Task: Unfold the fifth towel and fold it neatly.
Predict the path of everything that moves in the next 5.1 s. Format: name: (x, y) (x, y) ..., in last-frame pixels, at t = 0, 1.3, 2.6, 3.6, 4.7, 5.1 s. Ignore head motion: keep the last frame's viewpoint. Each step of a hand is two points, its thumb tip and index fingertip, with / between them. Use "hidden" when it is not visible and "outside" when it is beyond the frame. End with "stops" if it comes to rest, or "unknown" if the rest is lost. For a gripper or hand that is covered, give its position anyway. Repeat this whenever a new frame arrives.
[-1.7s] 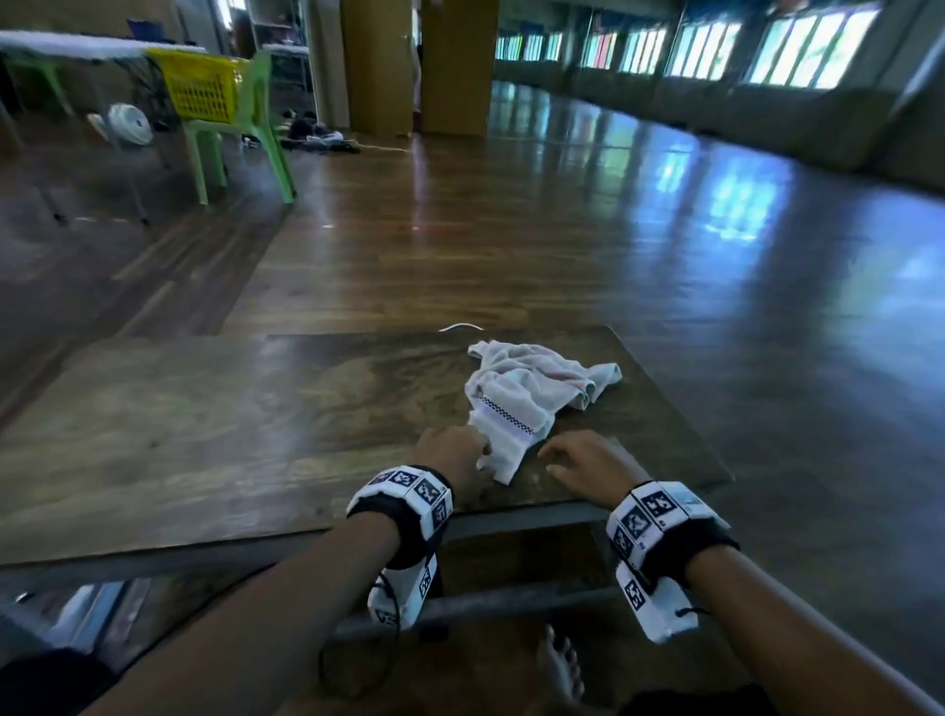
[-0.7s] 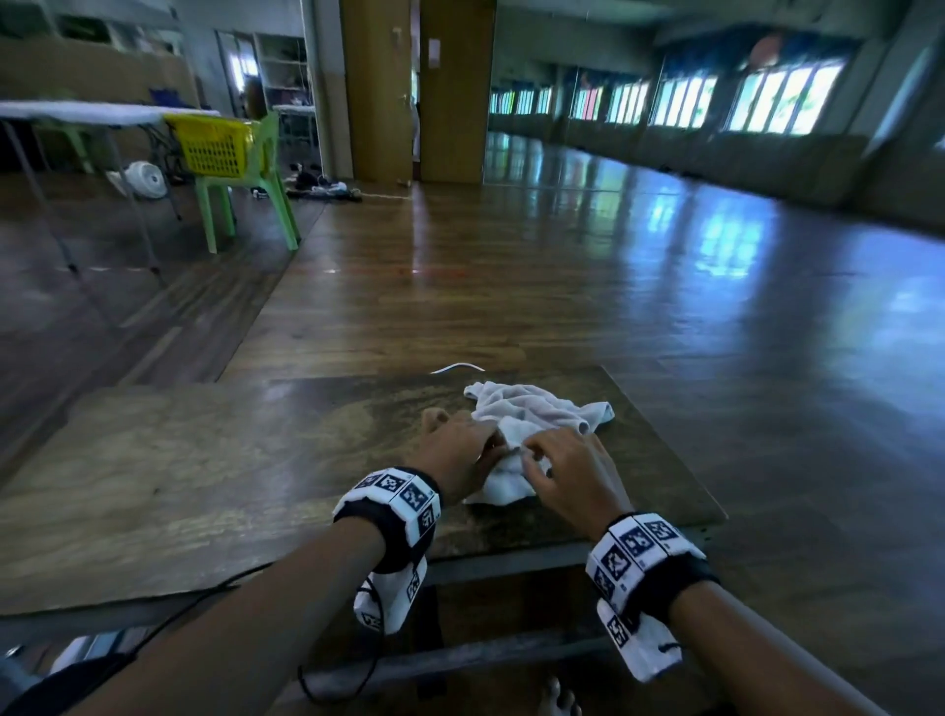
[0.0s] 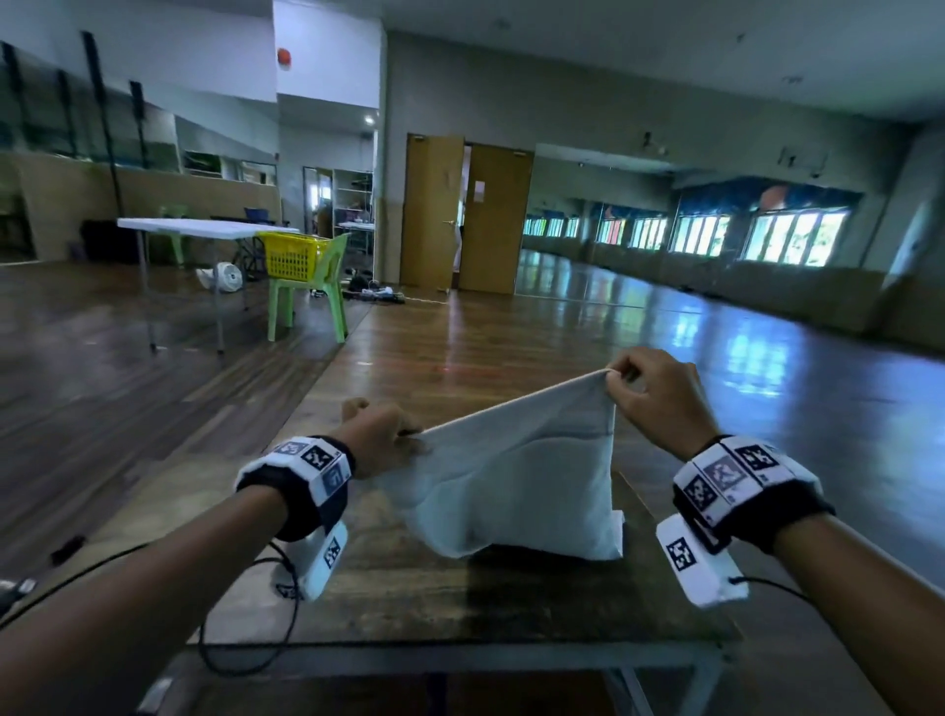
white towel with checkered stripe: (520, 475) (449, 355) (417, 556) (417, 565) (419, 545) (422, 530)
left hand: (426, 438)/(398, 448) (307, 161)/(298, 168) (312, 597)/(321, 600) (313, 635)/(321, 629) (316, 579)/(322, 574) (298, 449)/(304, 444)
right hand: (610, 376)/(613, 385) (592, 183)/(594, 176) (519, 617)/(513, 624) (527, 637)/(523, 628) (538, 597)/(527, 585) (564, 452)/(554, 447)

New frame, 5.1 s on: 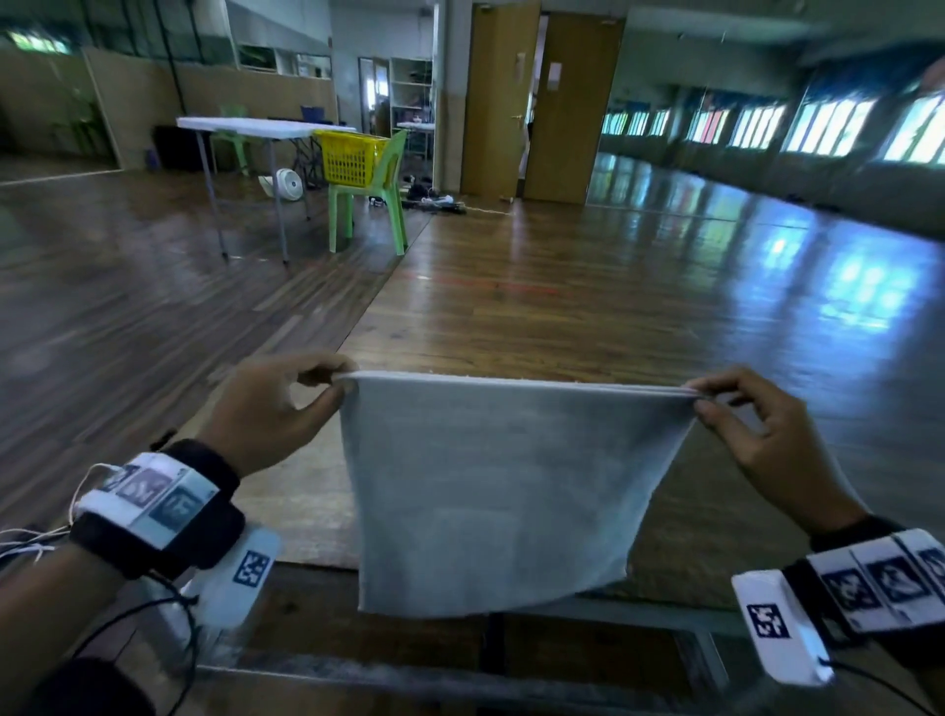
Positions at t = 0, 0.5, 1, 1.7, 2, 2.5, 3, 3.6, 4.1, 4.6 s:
white towel with checkered stripe: (502, 487) (495, 503) (491, 549) (498, 514) (495, 518) (493, 522) (499, 532) (483, 557) stops
left hand: (350, 381)/(358, 374) (375, 405)/(385, 399) (361, 582)/(363, 581) (385, 513)/(384, 520) (365, 564)/(374, 555) (366, 595)/(379, 563) (369, 513)/(372, 509) (380, 482)/(382, 490) (451, 499)/(451, 502) (433, 493)/(434, 497)
right hand: (699, 405)/(688, 398) (638, 426)/(631, 418) (621, 617)/(608, 598) (628, 528)/(616, 522) (615, 586)/(601, 571) (620, 622)/(602, 584) (633, 535)/(625, 535) (589, 514)/(582, 517) (524, 510)/(524, 510) (539, 505)/(539, 510)

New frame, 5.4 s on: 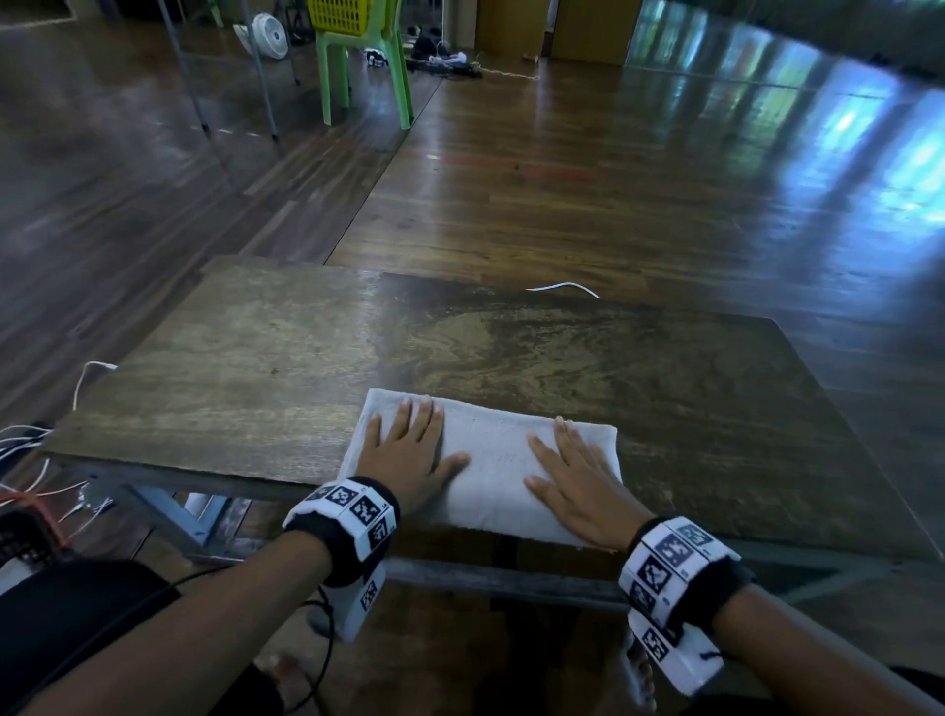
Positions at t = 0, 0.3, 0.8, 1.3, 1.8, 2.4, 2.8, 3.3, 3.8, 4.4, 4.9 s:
white towel with checkered stripe: (484, 465) (461, 450) (449, 441) (503, 439) (527, 437) (473, 442) (473, 448) (492, 484) (490, 478) (486, 472) (486, 470)
left hand: (462, 451)/(437, 404) (432, 425)/(430, 388) (556, 567)/(557, 510) (611, 511)/(606, 493) (505, 438)/(490, 437) (407, 425)/(391, 441) (405, 425)/(400, 426) (452, 422)/(462, 425) (443, 413)/(440, 416) (479, 461)/(454, 419) (432, 437)/(413, 402)
right hand: (531, 478)/(533, 432) (585, 432)/(575, 409) (581, 424)/(577, 421) (635, 400)/(633, 392) (591, 370)/(576, 359) (465, 367)/(469, 370) (472, 379)/(465, 374) (523, 422)/(527, 416) (518, 409)/(519, 407) (501, 451)/(507, 410) (527, 436)/(530, 394)

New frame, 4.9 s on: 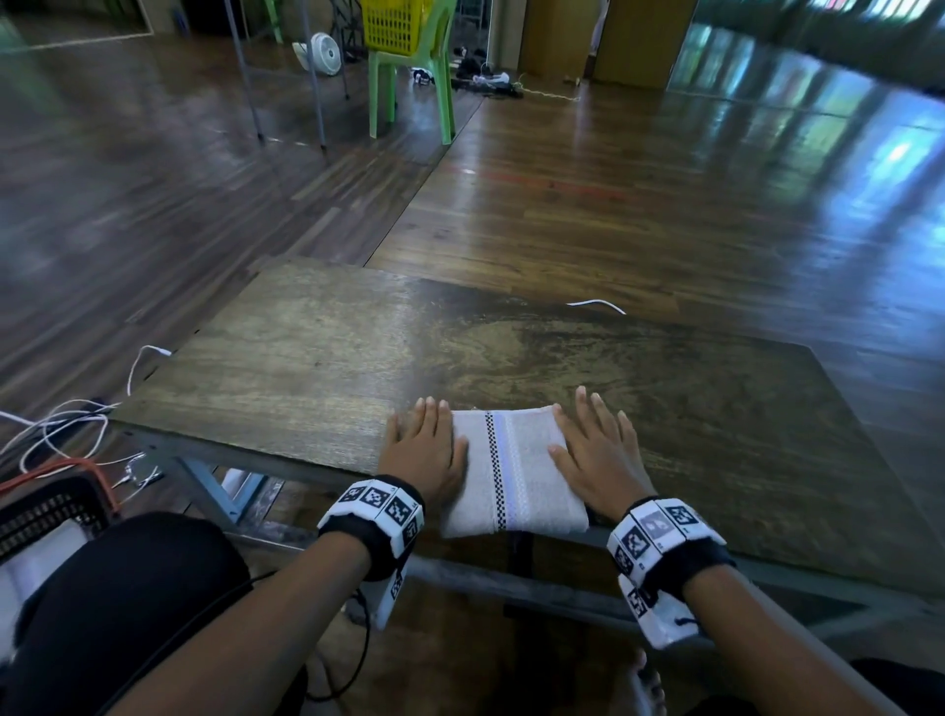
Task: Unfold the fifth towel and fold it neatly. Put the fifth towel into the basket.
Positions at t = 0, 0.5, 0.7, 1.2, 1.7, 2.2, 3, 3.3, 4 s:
white towel with checkered stripe: (511, 471) (508, 473) (509, 474) (518, 498) (429, 434) outside outside outside (11, 590)
left hand: (462, 435)/(444, 400) (451, 447)/(442, 464) (451, 448)/(440, 465) (451, 472)/(448, 465) (309, 408)/(312, 368) outside outside outside outside
right hand: (553, 441)/(558, 402) (548, 456)/(563, 483) (551, 453)/(565, 472) (576, 478)/(563, 481) (534, 403)/(516, 404) (28, 488)/outside (16, 614)/(35, 613) (21, 550)/(28, 555) (20, 570)/(26, 538)

